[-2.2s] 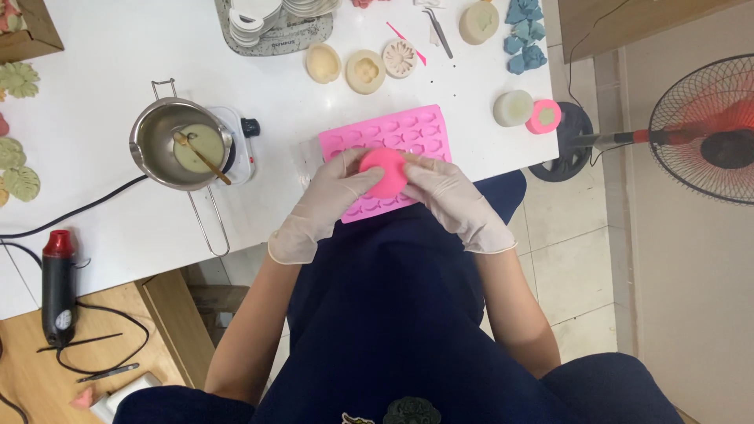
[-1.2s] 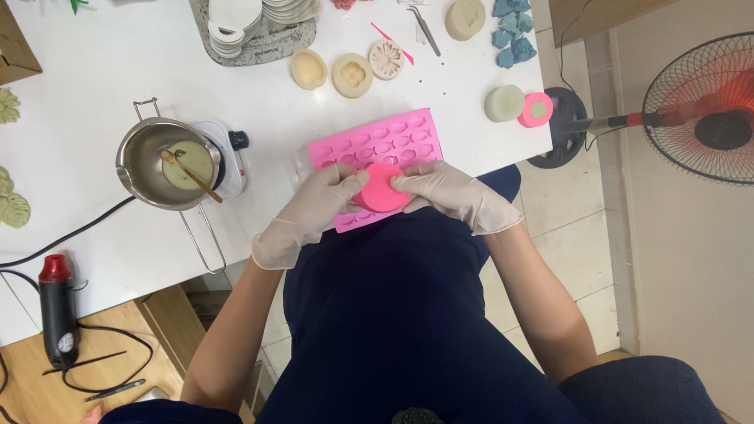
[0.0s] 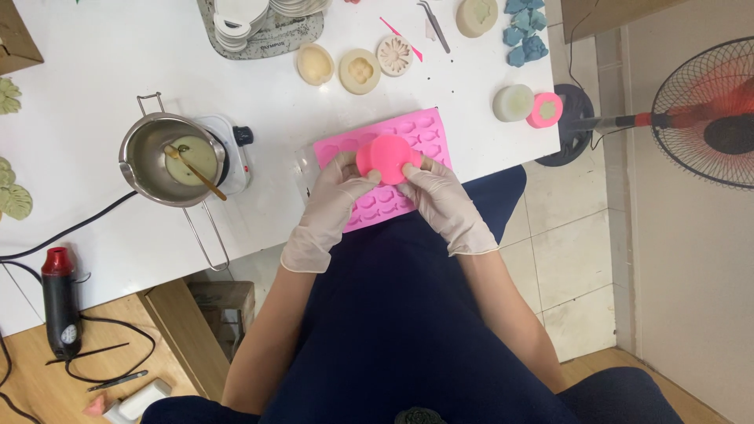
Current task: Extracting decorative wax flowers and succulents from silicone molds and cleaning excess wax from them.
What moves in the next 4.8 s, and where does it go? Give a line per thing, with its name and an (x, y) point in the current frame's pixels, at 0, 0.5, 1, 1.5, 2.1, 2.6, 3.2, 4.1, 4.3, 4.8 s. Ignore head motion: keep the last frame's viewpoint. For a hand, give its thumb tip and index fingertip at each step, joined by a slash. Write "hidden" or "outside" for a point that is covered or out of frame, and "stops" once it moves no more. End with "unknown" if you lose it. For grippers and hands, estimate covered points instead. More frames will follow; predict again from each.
small round pink silicone mold: (389, 159) (389, 161) (386, 162) (393, 169) stops
left hand: (376, 174)/(372, 158) (381, 170)/(375, 161) (377, 171)/(364, 160) (375, 186)/(374, 164) (390, 162)/(379, 175) (388, 174)/(372, 178) (386, 172)/(363, 115) (377, 168)/(384, 152) (376, 173)/(379, 161) (380, 169)/(380, 163)
right hand: (409, 165)/(400, 155) (410, 163)/(403, 154) (401, 163)/(404, 156) (404, 171)/(413, 158) (413, 176)/(414, 166) (418, 173)/(419, 157) (418, 169)/(417, 144) (408, 178)/(417, 161) stops

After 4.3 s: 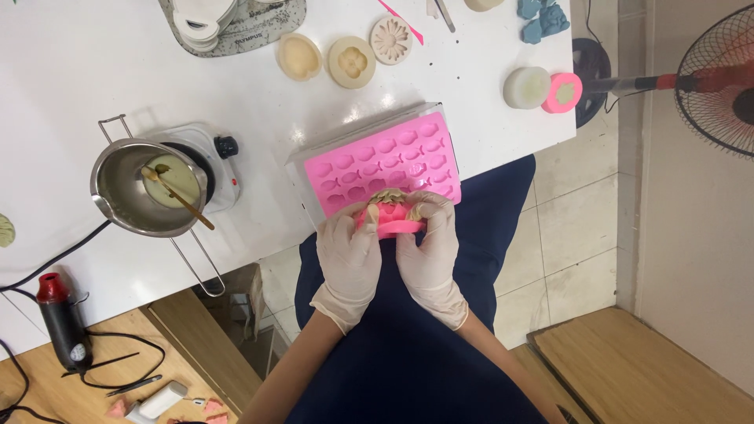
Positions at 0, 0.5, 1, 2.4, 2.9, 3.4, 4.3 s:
small round pink silicone mold: (391, 219) (392, 218) (394, 216) (414, 253) (466, 93) (435, 120) (435, 120)
green wax succulent: (389, 197) (388, 196) (390, 194) (368, 242) (373, 239) (363, 258) outside
left hand: (369, 222)/(372, 217) (374, 218)/(373, 215) (374, 221)/(377, 204) (378, 290)/(428, 298) (390, 248)/(352, 194) (384, 245)/(358, 206) (16, 350)/outside
right hand: (406, 222)/(414, 210) (406, 223)/(413, 210) (406, 222)/(413, 208) (433, 273)/(429, 263) (458, 114)/(467, 91) (473, 169)/(464, 151) (300, 241)/(290, 219)

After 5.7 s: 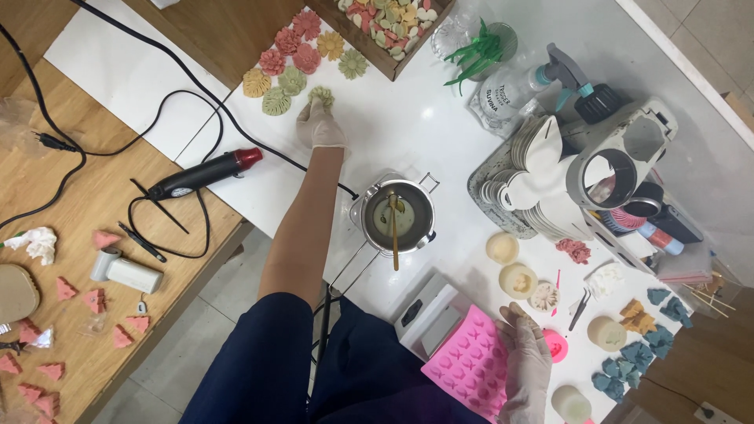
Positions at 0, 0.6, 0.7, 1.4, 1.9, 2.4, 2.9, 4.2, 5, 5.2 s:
round coral-pink silicone mold: outside outside outside outside outside (575, 423) (555, 412) (521, 380) (516, 382) (527, 386)
green wax succulent: (320, 99) (447, 179) stops
green wax succulent with chipped petals: outside outside outside outside outside outside (564, 422) (536, 393) (531, 393) (540, 397)
left hand: (315, 98)/(314, 97) (327, 95)/(319, 89) (327, 94)/(320, 89) (322, 97)/(315, 93) (556, 397)/(565, 376) outside/(546, 422) (509, 419)/(509, 397) (557, 386)/(554, 376) (559, 384)/(548, 375) (565, 389)/(557, 377)
right hand: (523, 320)/(514, 310) (522, 322)/(512, 311) (522, 322)/(512, 311) (532, 328)/(522, 315) (557, 360)/(545, 342) outside (551, 419)/(586, 421) (561, 411)/(554, 407) (565, 415)/(550, 401) (572, 417)/(561, 407)

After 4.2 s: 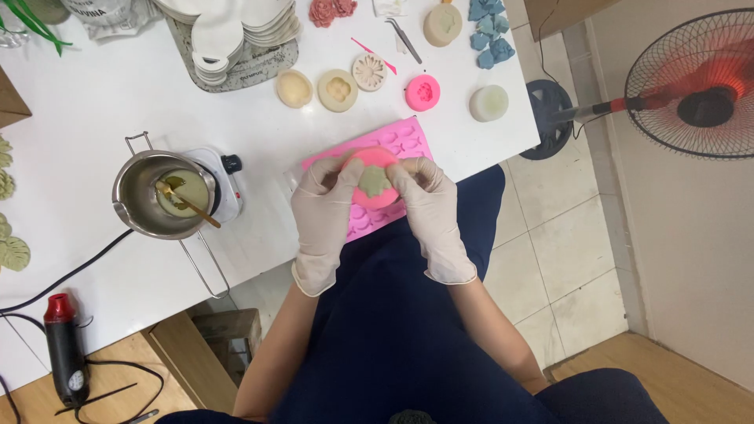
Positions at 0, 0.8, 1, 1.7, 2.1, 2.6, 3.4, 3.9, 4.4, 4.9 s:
round coral-pink silicone mold: (373, 178) (378, 179) (379, 174) (380, 182) (385, 178) (402, 181) (398, 186) (395, 178) stops
left hand: (355, 167)/(352, 159) (351, 165)/(350, 164) (353, 164)/(353, 158) (367, 194)/(369, 163) (373, 186)/(367, 181) (389, 178)/(390, 185) (394, 202)/(389, 194) (391, 196)/(385, 189) (388, 189)/(379, 189) (387, 190)/(376, 193)
right hand: (392, 172)/(391, 173) (411, 164)/(405, 164) (400, 166)/(397, 165) (404, 196)/(395, 184) (402, 193)/(398, 185) (420, 193)/(413, 191) (416, 196)/(407, 187) (411, 188)/(405, 177) (410, 183)/(406, 175) (402, 184)/(408, 180)

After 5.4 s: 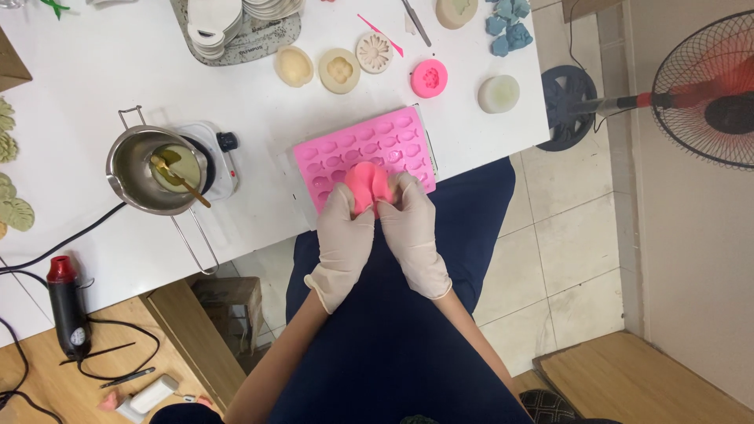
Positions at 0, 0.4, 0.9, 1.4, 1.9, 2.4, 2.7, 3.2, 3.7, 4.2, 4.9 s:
round coral-pink silicone mold: (368, 187) (368, 202) (368, 234) (379, 233) (395, 222) (396, 222) (385, 216) (386, 216) (388, 214) (388, 211) (391, 208)
green wax succulent with chipped petals: hidden hidden (381, 219) (390, 219) (403, 204) (394, 207) (383, 199) (380, 201) (379, 197) stops
left hand: (368, 207)/(357, 210) (381, 221)/(363, 223) (356, 245)/(353, 241) (347, 219)/(347, 213) (375, 230)/(365, 200) (387, 235)/(370, 219) (377, 225)/(362, 212) (370, 226)/(366, 217) (369, 222)/(367, 215) (369, 220)/(369, 207) (371, 217)/(371, 206)
right hand: (382, 202)/(389, 190) (390, 213)/(389, 200) (394, 242)/(387, 238) (405, 234)/(400, 232) (415, 226)/(422, 214) (412, 229)/(415, 212) (401, 220)/(406, 210) (398, 221)/(400, 206) (392, 215)/(397, 197) (392, 215)/(397, 192) (394, 213)/(400, 188)

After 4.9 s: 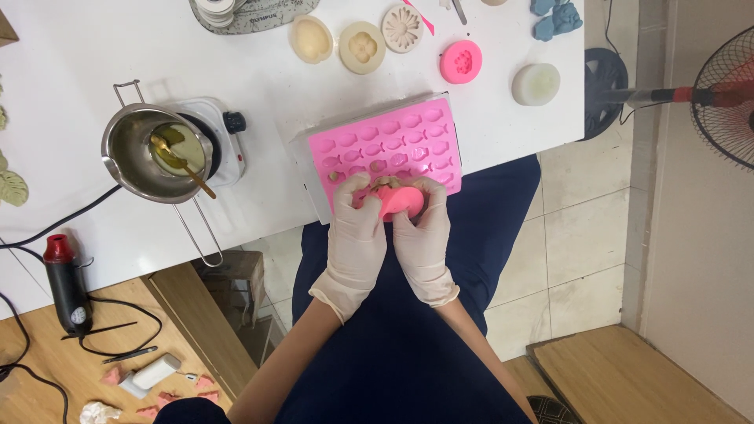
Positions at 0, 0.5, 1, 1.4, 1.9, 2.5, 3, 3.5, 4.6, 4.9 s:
round coral-pink silicone mold: (398, 203) (398, 207) (393, 239) (383, 231) (353, 235) (291, 261) (246, 292) (221, 301) (266, 252) (316, 213)
green wax succulent with chipped petals: (386, 183) (390, 176) (400, 173) (400, 173) (400, 173) (398, 187) (330, 181) (130, 169) (143, 173) (143, 173)
left hand: (376, 211)/(377, 200) (378, 219)/(382, 196) (367, 243)/(379, 220) (369, 245)/(355, 204) (340, 268)/(319, 230) (273, 268)/(250, 239) (224, 301)/(244, 255) (206, 311)/(217, 270) (238, 238)/(254, 219) (286, 201)/(308, 186)
right hand: (401, 208)/(410, 181) (399, 209)/(408, 187) (392, 237)/(411, 223) (400, 242)/(394, 241) (375, 248)/(380, 229) (370, 216)/(388, 166) (313, 201)/(328, 171) (165, 181)/(138, 152) (414, 155)/(427, 133) (474, 181)/(479, 161)

